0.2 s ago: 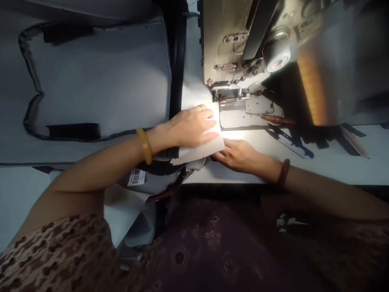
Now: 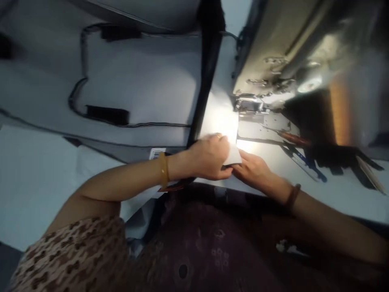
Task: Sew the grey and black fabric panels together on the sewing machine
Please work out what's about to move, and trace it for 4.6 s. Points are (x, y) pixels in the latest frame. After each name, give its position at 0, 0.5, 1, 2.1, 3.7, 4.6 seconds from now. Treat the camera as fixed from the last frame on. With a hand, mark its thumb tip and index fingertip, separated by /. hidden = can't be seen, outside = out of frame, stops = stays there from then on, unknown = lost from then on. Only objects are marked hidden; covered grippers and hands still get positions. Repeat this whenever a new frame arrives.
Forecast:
grey fabric panel with black trim: (140, 81) (132, 83) (150, 84) (152, 70) (141, 70) hidden
left hand: (234, 167)/(223, 151) (223, 160)/(222, 155) (218, 162)/(226, 157) (224, 146)/(230, 134) (229, 136)/(231, 137) unknown
right hand: (233, 161)/(232, 166) (227, 162)/(230, 168) (229, 167)/(226, 171) (232, 149)/(229, 151) (285, 138)/(275, 139) (233, 144)/(239, 148)

